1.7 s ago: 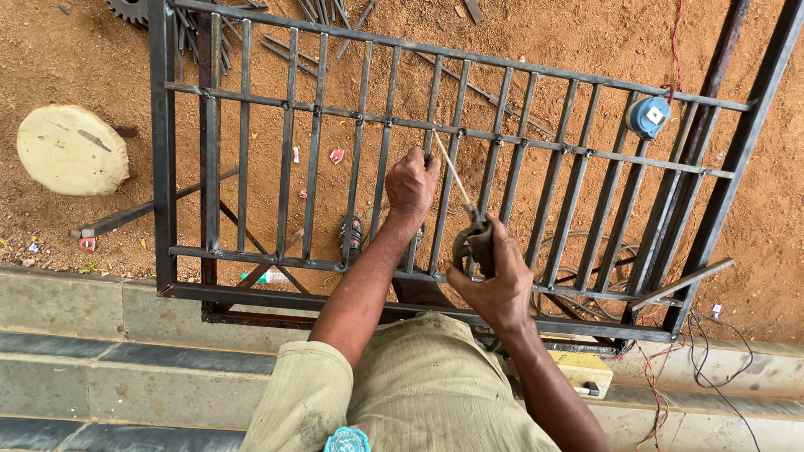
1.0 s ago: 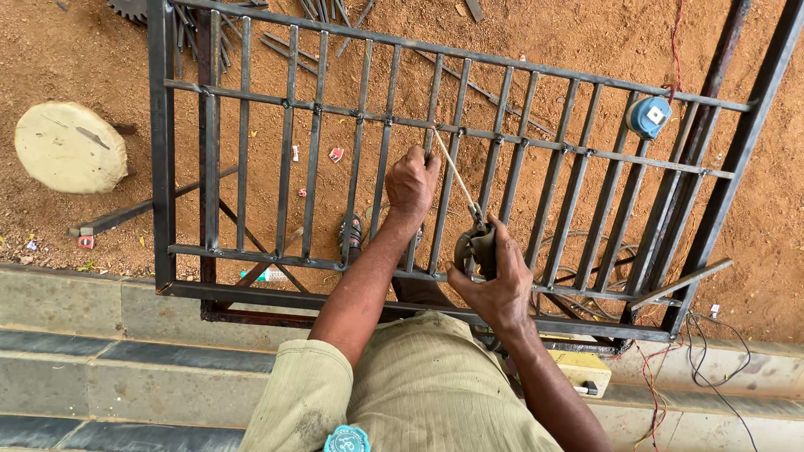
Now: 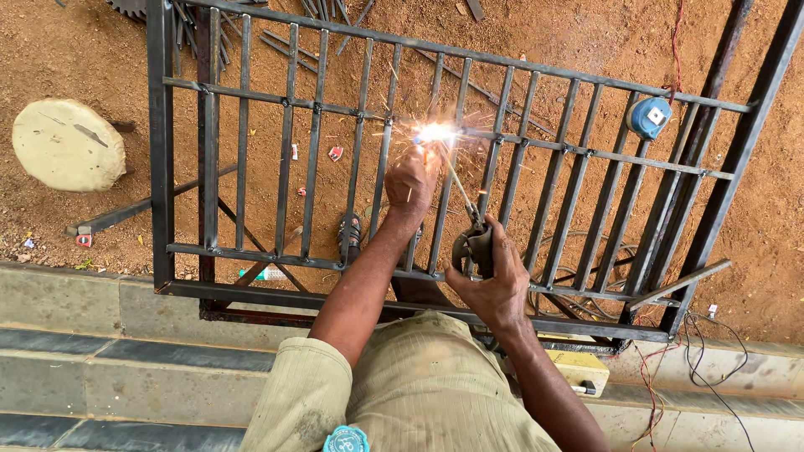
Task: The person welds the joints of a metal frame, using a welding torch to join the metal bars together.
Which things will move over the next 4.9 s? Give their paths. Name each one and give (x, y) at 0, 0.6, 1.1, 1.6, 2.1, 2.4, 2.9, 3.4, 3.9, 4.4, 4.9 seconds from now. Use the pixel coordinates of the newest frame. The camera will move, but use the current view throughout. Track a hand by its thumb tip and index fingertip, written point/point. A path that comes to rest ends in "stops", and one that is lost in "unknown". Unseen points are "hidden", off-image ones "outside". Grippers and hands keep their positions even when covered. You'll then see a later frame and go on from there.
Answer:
welding electrode holder with rod: (475, 249) (495, 251) (527, 254) (546, 269) (522, 282) (513, 300) (502, 323) (464, 336) (455, 327) stops
left hand: (433, 153)/(422, 156) (430, 162)/(420, 163) (416, 208)/(406, 200) (410, 184)/(408, 184) (404, 198)/(394, 171) (392, 189)/(382, 153) (402, 183)/(404, 177) (444, 142)/(447, 149) (445, 149)/(455, 153) (440, 155)/(453, 158) (442, 155)/(450, 158)
right hand: (451, 263)/(490, 214) (466, 261)/(512, 218) (492, 262)/(545, 225) (508, 274)/(563, 244) (490, 284)/(554, 261) (479, 302)/(541, 282) (472, 313)/(528, 304) (434, 332)/(494, 320) (424, 325)/(482, 307) (421, 324)/(478, 304) (419, 324)/(475, 305)

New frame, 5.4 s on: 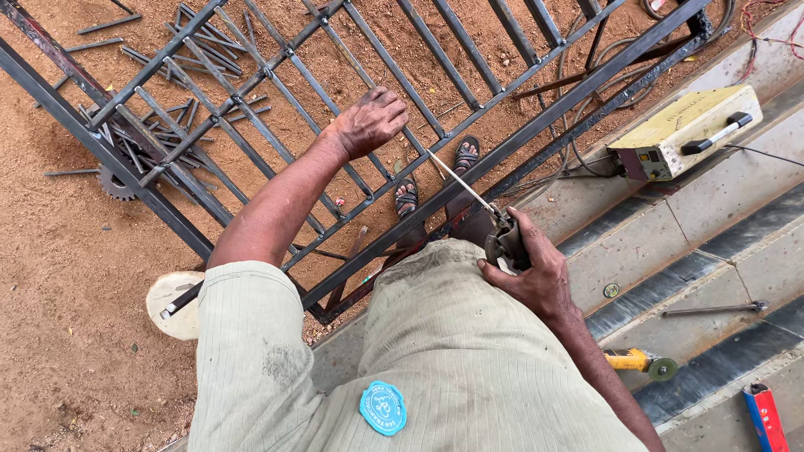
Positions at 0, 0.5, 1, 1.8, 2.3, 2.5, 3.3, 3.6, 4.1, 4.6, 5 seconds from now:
welding electrode holder with rod: (506, 241) (506, 241) (505, 241) (506, 242) (535, 235) (545, 230) (647, 218) (637, 154) (597, 78) (605, 116) (608, 156)
left hand: (393, 121)/(404, 114) (395, 120)/(405, 114) (393, 118)/(406, 115) (395, 117)/(407, 113) (392, 128)/(393, 130) (398, 135)/(398, 136) (354, 94)/(357, 95) (307, 149)/(303, 138) (300, 233)/(284, 232) (282, 213)/(274, 210) (324, 189)/(312, 185)
right hand: (482, 264)/(511, 207) (481, 265)/(509, 207) (480, 264)/(509, 206) (482, 264)/(509, 206) (501, 247)/(544, 201) (510, 243)/(553, 197) (604, 213)/(660, 195) (596, 157)/(647, 132) (562, 102)/(600, 59) (564, 130)/(612, 92) (577, 150)/(626, 139)

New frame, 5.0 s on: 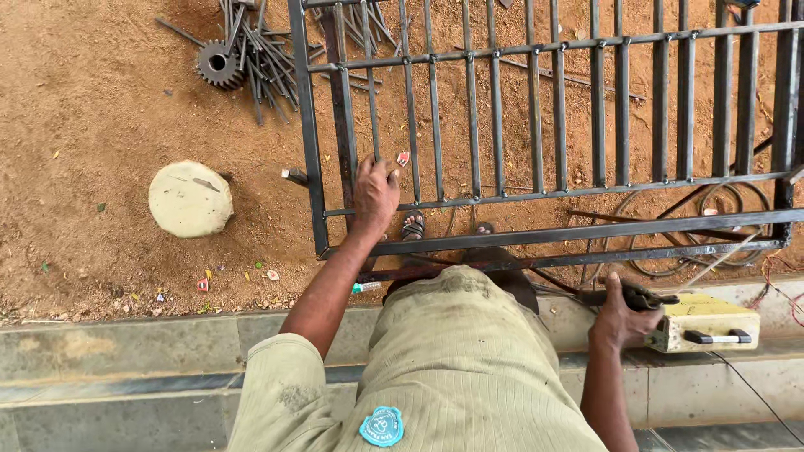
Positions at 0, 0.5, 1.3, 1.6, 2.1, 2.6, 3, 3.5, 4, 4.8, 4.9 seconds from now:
welding electrode holder with rod: (632, 298) (615, 261) (556, 268) (548, 265) (718, 344) outside outside outside (786, 214) (736, 196) (733, 195)
left hand: (395, 172)/(387, 162) (392, 178)/(387, 169) (368, 240)/(364, 232) (364, 258)/(360, 251) (362, 207)/(359, 198) (472, 172)/(465, 164) (615, 150)/(594, 159) (622, 129)/(600, 136) (598, 122)/(584, 125) (609, 122)/(597, 130) (611, 122)/(597, 130)
right hand: (611, 277)/(652, 293) (606, 241)/(644, 267) (538, 263)/(547, 257) (530, 259)/(539, 249) (715, 332)/(722, 331) outside outside outside (798, 208)/(777, 206) (744, 187)/(727, 185) (740, 188)/(725, 185)

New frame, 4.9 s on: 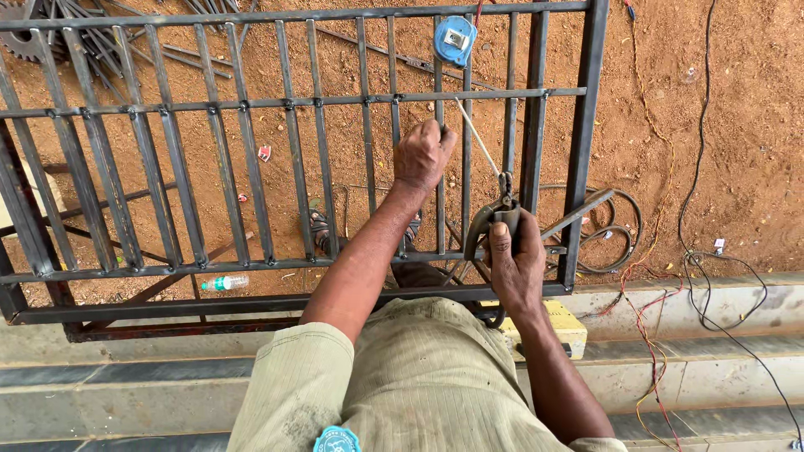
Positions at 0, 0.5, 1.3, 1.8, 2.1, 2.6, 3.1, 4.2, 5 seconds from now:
welding electrode holder with rod: (498, 229) (495, 228) (487, 225) (490, 224) (496, 224) (498, 232) (498, 222) (481, 222) (479, 223)
left hand: (447, 128)/(436, 135) (445, 128)/(436, 139) (445, 129)/(437, 137) (448, 130)/(439, 139) (449, 133)/(436, 136) (444, 134)/(436, 113) (438, 142)/(430, 116) (451, 159)/(438, 161) (447, 156)/(438, 160)
right hand: (496, 225)/(500, 215) (486, 228)/(505, 211) (451, 242)/(498, 194) (455, 242)/(502, 193) (458, 239)/(508, 194) (462, 246)/(512, 207) (461, 241)/(512, 202) (451, 243)/(499, 189) (451, 243)/(497, 190)

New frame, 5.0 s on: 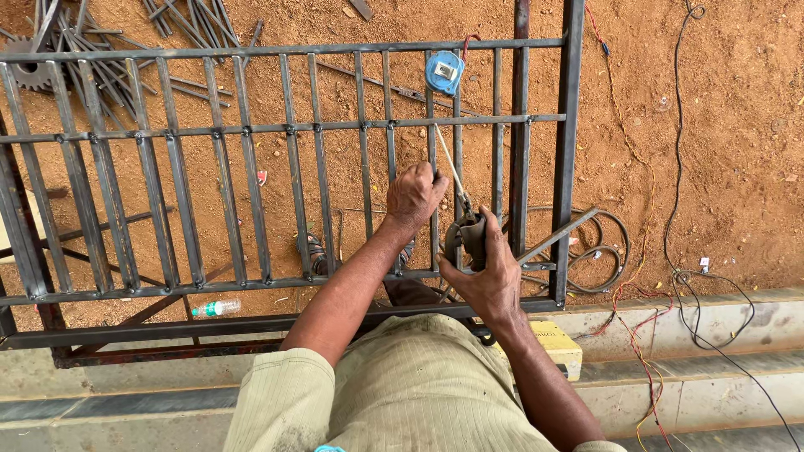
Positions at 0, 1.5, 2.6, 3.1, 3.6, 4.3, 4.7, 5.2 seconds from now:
welding electrode holder with rod: (469, 237) (469, 238) (610, 288) (614, 315) (611, 321) (602, 317) (594, 311) (594, 294)
left hand: (437, 172)/(428, 176) (437, 174)/(430, 178) (442, 195)/(424, 148) (445, 185)/(428, 142) (454, 189)/(434, 144) (456, 173)/(453, 165) (463, 179)/(458, 165) (470, 87)/(435, 47)
right hand: (442, 258)/(485, 205) (442, 258)/(483, 206) (556, 283)/(634, 271) (562, 305)/(642, 297) (561, 313)/(637, 300) (558, 314)/(630, 295) (548, 310)/(616, 289) (550, 295)/(618, 272)

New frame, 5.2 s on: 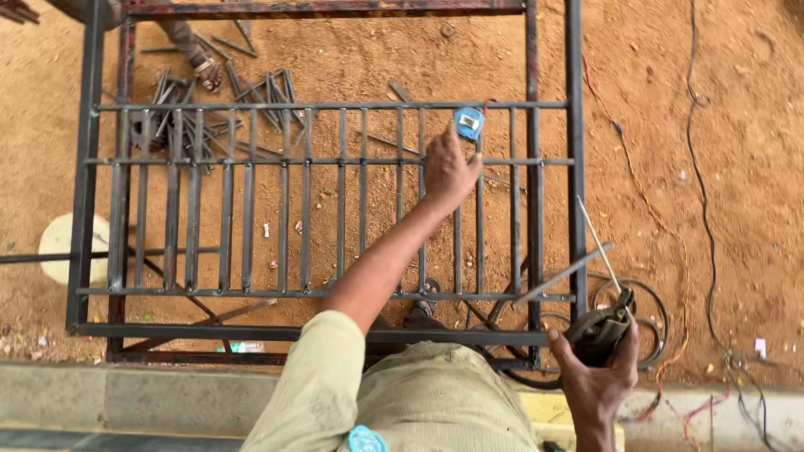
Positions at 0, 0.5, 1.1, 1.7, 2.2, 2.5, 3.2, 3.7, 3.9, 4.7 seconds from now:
welding electrode holder with rod: (599, 333) (566, 313) (559, 299) (565, 304) (553, 316) (554, 317) (547, 315) (552, 312) (552, 315) (616, 301)
blue tape measure: (469, 123) (424, 101) (351, 91) (341, 90) (318, 100) stops
left hand: (479, 151)/(450, 119) (441, 112)/(422, 87) (372, 113)/(350, 79) (374, 114)/(345, 77) (441, 109)/(444, 124) (427, 105)/(426, 120) (425, 106)/(431, 120) (429, 103)/(426, 123) (435, 101)/(433, 119) (461, 105)/(432, 122)
right hand: (557, 333)/(620, 311) (527, 317)/(582, 291) (519, 306)/(572, 278) (525, 309)/(577, 282) (513, 320)/(573, 294) (516, 323)/(569, 298) (510, 318)/(564, 293) (515, 320)/(567, 291) (515, 319)/(567, 289) (539, 294)/(582, 266)

